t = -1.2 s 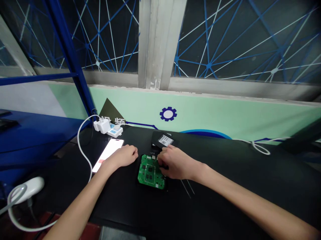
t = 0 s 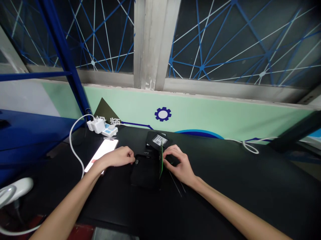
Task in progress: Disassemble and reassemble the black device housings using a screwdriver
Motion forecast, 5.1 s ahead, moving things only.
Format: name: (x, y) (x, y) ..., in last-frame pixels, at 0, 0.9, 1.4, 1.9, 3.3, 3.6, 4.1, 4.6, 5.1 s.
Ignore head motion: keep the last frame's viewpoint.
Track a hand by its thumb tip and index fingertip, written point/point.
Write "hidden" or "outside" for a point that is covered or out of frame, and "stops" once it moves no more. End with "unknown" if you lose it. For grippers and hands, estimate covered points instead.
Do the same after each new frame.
green circuit board: (161, 162) (160, 164) (154, 168) (145, 169) (146, 173) stops
black housing cover with white label: (159, 141) (159, 141) (159, 141) (159, 141) (159, 141) (160, 142) (162, 142) (153, 154) (148, 166)
left hand: (132, 161)/(131, 165) (134, 160)/(130, 163) (135, 159)/(130, 162) (134, 159)/(130, 162) (135, 159)/(130, 162) (135, 159)/(131, 162) (135, 159)/(130, 162) (138, 148)/(139, 148) (141, 151)/(141, 154)
right hand: (163, 157)/(164, 160) (162, 161)/(162, 162) (159, 166)/(159, 166) (156, 167)/(156, 167) (164, 153)/(164, 147) (160, 152)/(165, 137) (161, 151)/(166, 140) (158, 169)/(163, 155) (155, 184)/(164, 167)

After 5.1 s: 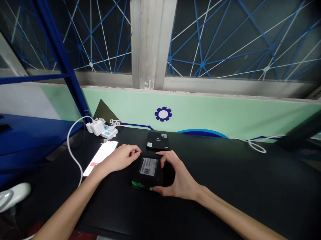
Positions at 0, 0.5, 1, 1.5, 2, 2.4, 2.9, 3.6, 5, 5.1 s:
black housing cover with white label: (148, 169) (148, 171) (147, 172) (147, 172) (147, 172) (147, 172) (147, 172) (146, 172) (145, 176) (145, 176)
green and black screwdriver: (168, 154) (168, 154) (168, 154) (168, 154) (168, 154) (168, 154) (168, 154) (168, 154) (169, 160) (169, 160)
left hand: (141, 153)/(141, 156) (141, 154)/(140, 158) (141, 156)/(140, 158) (141, 159)/(140, 157) (141, 176)/(141, 158) (141, 178)/(141, 158) (142, 171)/(141, 158) (141, 173)/(140, 158) (143, 175)/(138, 161) (142, 175)/(138, 161)
right hand: (156, 188)/(165, 169) (156, 194)/(162, 172) (155, 196)/(162, 177) (154, 198)/(160, 178) (155, 197)/(163, 181) (154, 199)/(163, 183) (153, 194)/(164, 183) (152, 196)/(166, 187) (160, 158)/(164, 158) (160, 157)/(164, 158)

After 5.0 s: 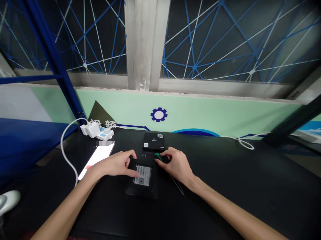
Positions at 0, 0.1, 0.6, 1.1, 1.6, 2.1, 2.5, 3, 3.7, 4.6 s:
green and black screwdriver: (166, 160) (165, 160) (172, 153) (165, 149) (164, 148) (162, 150) (163, 149) (161, 151) (162, 150) (161, 154)
left hand: (140, 176)/(135, 162) (139, 176)/(135, 162) (140, 176)/(135, 162) (140, 176)/(135, 163) (140, 176)/(135, 163) (140, 176)/(135, 162) (140, 175)/(135, 163) (140, 175)/(135, 162) (139, 169)/(134, 159) (140, 168)/(135, 159)
right hand: (157, 159)/(161, 158) (157, 157)/(160, 158) (178, 139)/(176, 145) (169, 145)/(169, 143) (168, 145)/(168, 144) (166, 147)/(166, 146) (166, 147)/(166, 146) (164, 148)/(165, 147) (166, 147)/(167, 145) (164, 148)/(165, 147)

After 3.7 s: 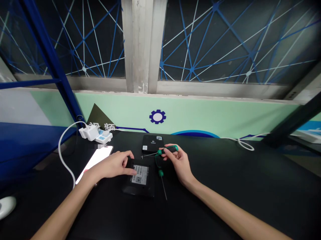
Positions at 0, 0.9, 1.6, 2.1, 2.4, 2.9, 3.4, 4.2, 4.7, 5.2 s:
left hand: (137, 173)/(133, 162) (138, 171)/(133, 162) (137, 171)/(133, 162) (140, 169)/(132, 162) (139, 172)/(133, 163) (138, 177)/(132, 163) (138, 176)/(133, 164) (140, 169)/(135, 161) (137, 158)/(136, 162) (138, 161)/(135, 161)

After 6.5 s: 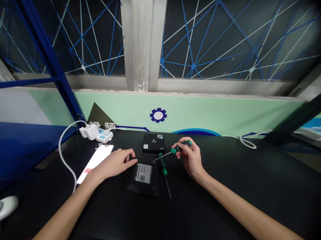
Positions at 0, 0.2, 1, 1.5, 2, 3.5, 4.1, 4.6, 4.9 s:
black housing cover with white label: (143, 175) (144, 175) (144, 175) (143, 175) (143, 175) (141, 170) (140, 174) (135, 172) (139, 173)
black housing base: (142, 191) (143, 192) (142, 191) (142, 192) (142, 192) (140, 185) (136, 189) (134, 187) (138, 189)
green and black screwdriver: (174, 151) (174, 151) (175, 153) (165, 164) (161, 161) (167, 163) (164, 153) (168, 150) (168, 151)
left hand: (138, 160)/(135, 161) (138, 160)/(135, 161) (137, 160)/(134, 161) (140, 166)/(137, 160) (139, 164)/(136, 160) (139, 169)/(131, 159) (136, 165)/(139, 157) (139, 155)/(138, 153) (134, 151)/(129, 158)
right hand: (177, 143)/(181, 142) (178, 144)/(181, 143) (180, 143)/(183, 145) (169, 152)/(171, 154) (166, 151)/(168, 155) (168, 148)/(170, 152) (171, 146)/(172, 149) (171, 145)/(174, 142) (174, 143)/(174, 143)

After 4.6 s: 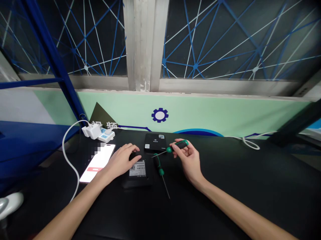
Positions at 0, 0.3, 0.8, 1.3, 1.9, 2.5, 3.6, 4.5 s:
green and black screwdriver: (170, 150) (169, 151) (169, 150) (162, 148) (163, 148) (160, 150) stops
left hand: (140, 155)/(140, 153) (136, 151)/(130, 158) (137, 150)/(135, 158) (139, 151)/(145, 143) (146, 154)/(149, 143) stops
right hand: (173, 145)/(176, 142) (176, 143)/(175, 143) (175, 143)/(174, 142) (162, 145)/(161, 141) (161, 150)/(157, 145) (156, 153)/(155, 156) (155, 154)/(154, 156) (154, 155)/(154, 159)

